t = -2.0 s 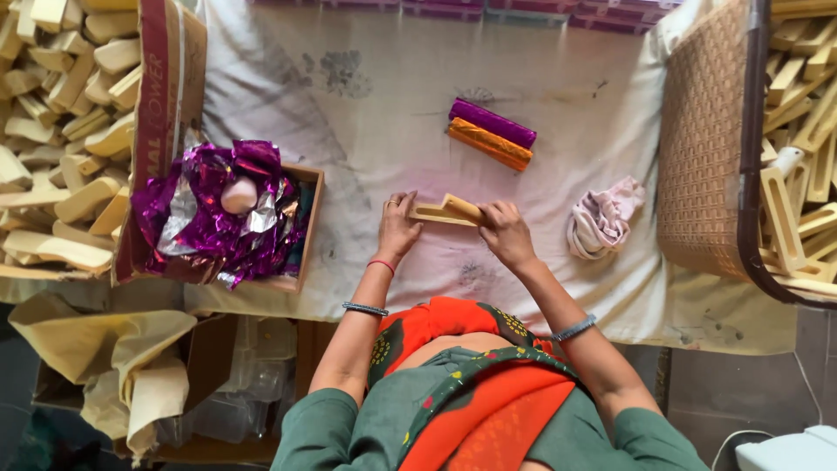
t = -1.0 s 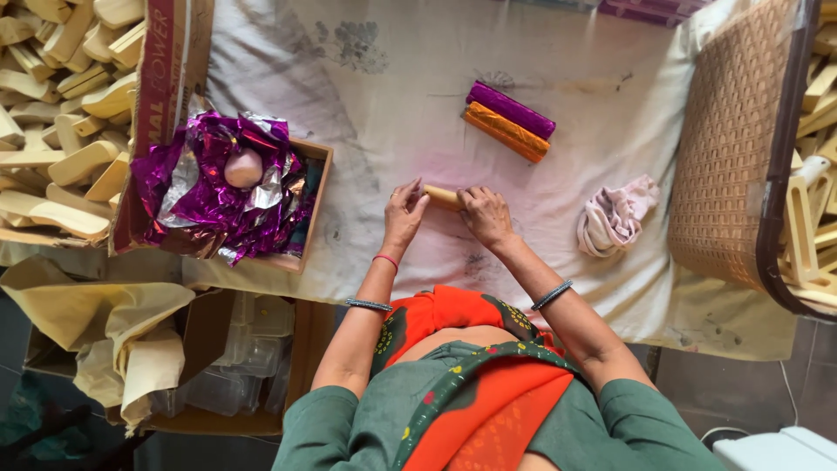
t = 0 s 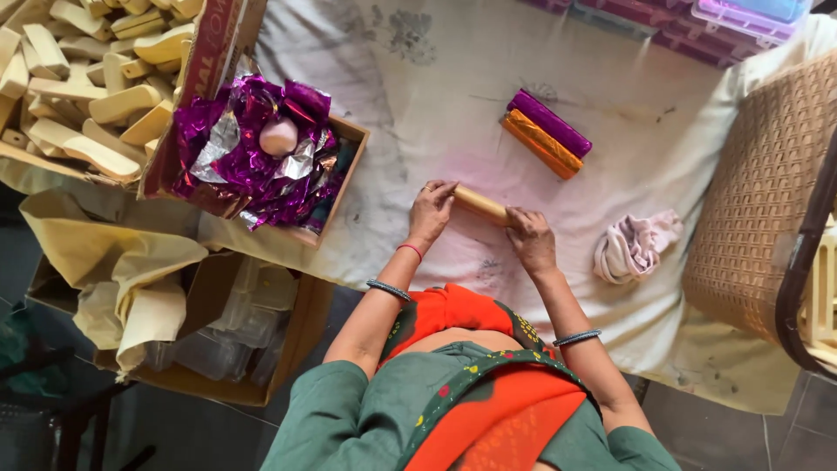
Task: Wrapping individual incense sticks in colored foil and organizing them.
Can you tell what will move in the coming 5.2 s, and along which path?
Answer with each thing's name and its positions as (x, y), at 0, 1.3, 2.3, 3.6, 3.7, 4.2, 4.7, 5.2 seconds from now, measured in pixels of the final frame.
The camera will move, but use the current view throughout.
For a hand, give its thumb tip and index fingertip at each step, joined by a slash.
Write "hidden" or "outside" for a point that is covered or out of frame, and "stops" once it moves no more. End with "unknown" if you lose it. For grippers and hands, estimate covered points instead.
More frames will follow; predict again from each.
bare wooden stick case: (481, 205) (523, 185) (530, 184) stops
left hand: (453, 197)/(456, 183) (467, 186)/(469, 159) (490, 175)/(498, 157) (431, 250)/(435, 238) (402, 227)/(404, 214) (231, 190)/(215, 182) (242, 199)/(234, 194) (279, 189)/(270, 192)
right hand: (507, 231)/(509, 206) (535, 217)/(557, 189) (543, 218)/(555, 200) (556, 212)/(579, 195) (559, 211)/(579, 195) (566, 203)/(583, 195) (585, 203)/(598, 201) (583, 199)/(598, 198)

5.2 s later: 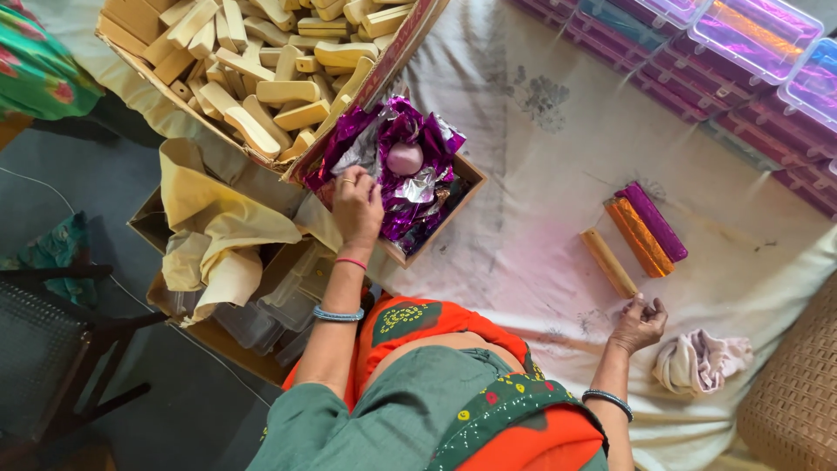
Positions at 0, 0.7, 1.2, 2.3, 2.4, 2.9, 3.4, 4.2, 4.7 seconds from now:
purple and silver foil sheet: (362, 150) (377, 157) (377, 170) (407, 109) (443, 113) (529, 236) (538, 278) (542, 267) (565, 258)
left hand: (380, 186)/(373, 187) (401, 197)/(395, 191) (446, 220)/(438, 200) (423, 190)/(413, 162) (423, 193)/(414, 159) (498, 271)/(522, 228) (544, 364)/(586, 306) (526, 250)/(542, 252) (505, 249)/(504, 236)
right hand: (642, 292)/(656, 296) (408, 193)/(401, 169) (392, 183)/(386, 175) (484, 123)/(480, 113) (515, 167)/(511, 157) (562, 292)/(563, 282) (595, 326)/(591, 315) (595, 293)/(602, 276) (593, 294)/(594, 282)

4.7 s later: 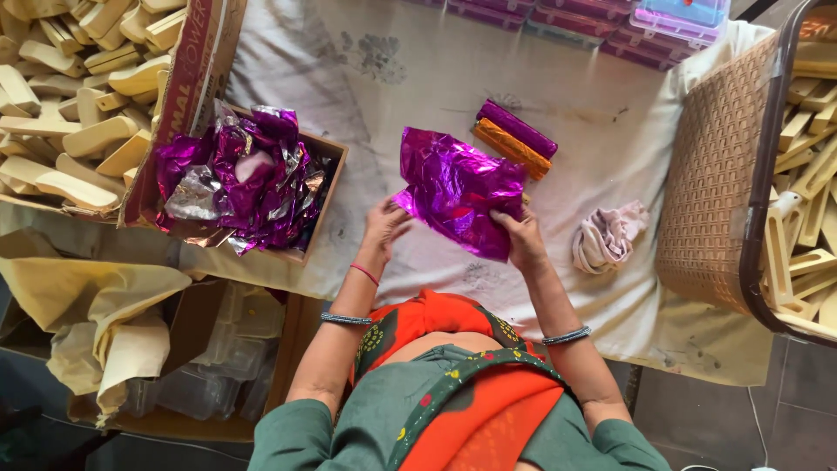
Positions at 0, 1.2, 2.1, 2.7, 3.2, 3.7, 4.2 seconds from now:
bare wooden stick case: (498, 178) (498, 178) (498, 178) (510, 200) (540, 201) (551, 211) (551, 211)
purple and silver foil sheet: (460, 191) (433, 237) (431, 223) stops
purple foil-wrapped stick: (519, 128) (519, 128) (519, 128) (519, 128) (519, 128) (501, 122) (517, 120)
orange foil-wrapped stick: (514, 147) (514, 147) (514, 147) (514, 147) (514, 147) (496, 142) (512, 139)
left hand: (406, 207)/(401, 194) (415, 212)/(426, 210) (452, 233)/(444, 197) (456, 245)/(446, 204) (460, 245)/(452, 198) stops
right hand: (495, 213)/(492, 203) (468, 215)/(466, 202) (460, 208)/(471, 208) (513, 219)/(518, 197) (535, 205)/(552, 184) (501, 173)/(516, 124) (518, 167)/(529, 125)

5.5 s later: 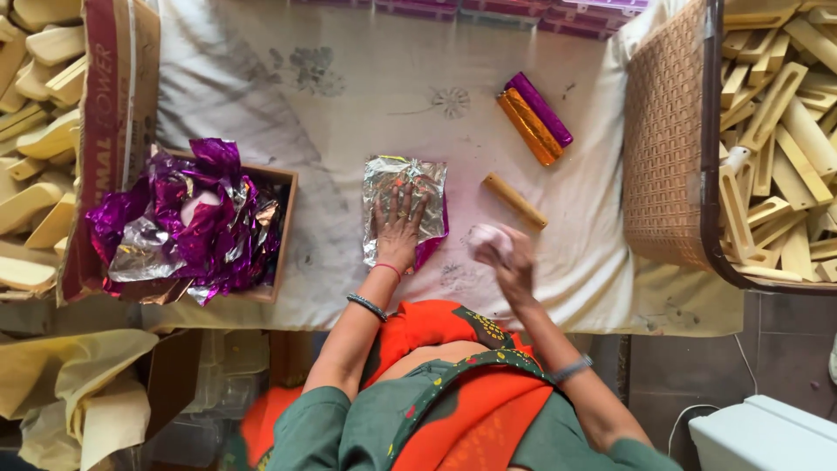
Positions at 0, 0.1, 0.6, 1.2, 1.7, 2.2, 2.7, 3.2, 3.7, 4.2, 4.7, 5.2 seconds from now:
purple and silver foil sheet: (404, 209) (403, 210) (407, 203) (405, 205) (412, 206) (413, 210) (405, 186) (404, 166) (402, 180) (413, 183) (400, 192) (401, 196)
pale pink cloth: (488, 242) (430, 227) (411, 190) (397, 164) (436, 222) (442, 233) (438, 192) (405, 174) (396, 163) (409, 222) (431, 162) (371, 189)
left hand: (405, 238)/(425, 194) (419, 232)/(414, 191) (411, 261)/(386, 209) (418, 252)/(386, 210) (391, 223)/(383, 211) (425, 175)/(432, 162) (431, 140)/(429, 120) (430, 277)/(436, 243) (414, 224)/(410, 225) (409, 179)/(400, 158) (413, 242)/(419, 210) (423, 259)/(423, 222)
right hand: (484, 248)/(503, 225) (428, 236)/(435, 215) (400, 202)/(398, 180) (386, 184)/(381, 164) (427, 241)/(424, 223) (433, 252)/(428, 234) (425, 213)/(421, 196) (401, 183)/(397, 159) (380, 188)/(372, 161) (400, 239)/(388, 222) (418, 171)/(414, 150) (380, 194)/(360, 185)

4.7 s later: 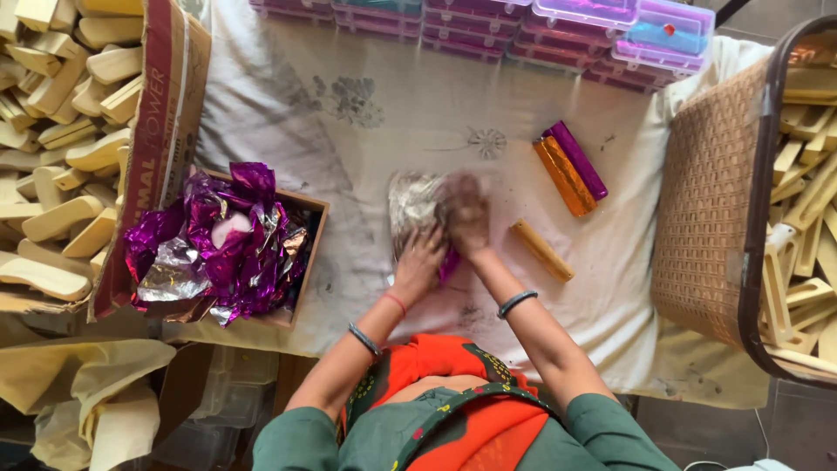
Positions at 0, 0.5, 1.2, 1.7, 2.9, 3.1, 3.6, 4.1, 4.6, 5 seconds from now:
purple and silver foil sheet: (429, 220) (430, 225) (435, 244) (432, 238) (429, 236) (429, 231) (428, 227) (428, 232) (425, 238) (428, 232)
pale pink cloth: (463, 194) (401, 214) (434, 203) (461, 230) (423, 254) (443, 229) (454, 248) (403, 221) (410, 225) (436, 271)
left hand: (437, 271)/(446, 240) (445, 289)/(449, 253) (420, 191)/(422, 180) (436, 234)/(434, 191) (426, 221)/(423, 192) (428, 246)/(419, 216) (432, 276)/(417, 234) (434, 295)/(417, 246) (380, 235)/(368, 215) (424, 229)/(416, 202)
right hand: (449, 202)/(449, 181) (410, 222)/(392, 212) (421, 228)/(410, 205) (455, 242)/(451, 221) (405, 286)/(398, 265) (427, 253)/(423, 232) (451, 262)/(445, 239) (408, 233)/(393, 218) (397, 252)/(390, 230) (432, 297)/(420, 283)

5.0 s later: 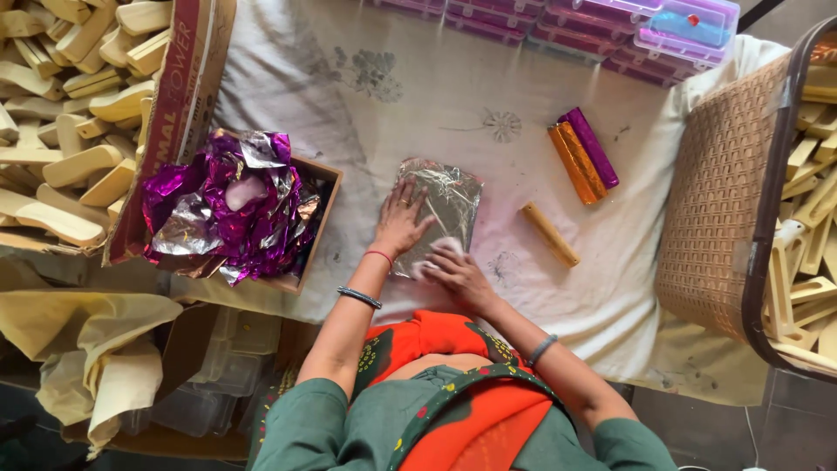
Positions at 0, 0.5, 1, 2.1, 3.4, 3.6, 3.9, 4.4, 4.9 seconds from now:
bare wooden stick case: (549, 234) (549, 234) (549, 234) (557, 223) (547, 226) (547, 225) (572, 205) (539, 207) (438, 177)
pale pink cloth: (442, 254) (597, 272) (607, 280) stops
left hand: (431, 214)/(425, 187) (437, 231)/(425, 187) (438, 233)/(426, 191) (462, 266)/(452, 203) (460, 269)/(452, 204) (453, 267)/(452, 205) stops
right hand: (437, 281)/(425, 266) (586, 273)/(584, 258) (469, 213)/(482, 210) (562, 233)/(572, 215) (546, 246)/(557, 240) (547, 244)/(557, 237) (543, 216)/(561, 207) (523, 224)/(539, 207) (460, 189)/(461, 181)

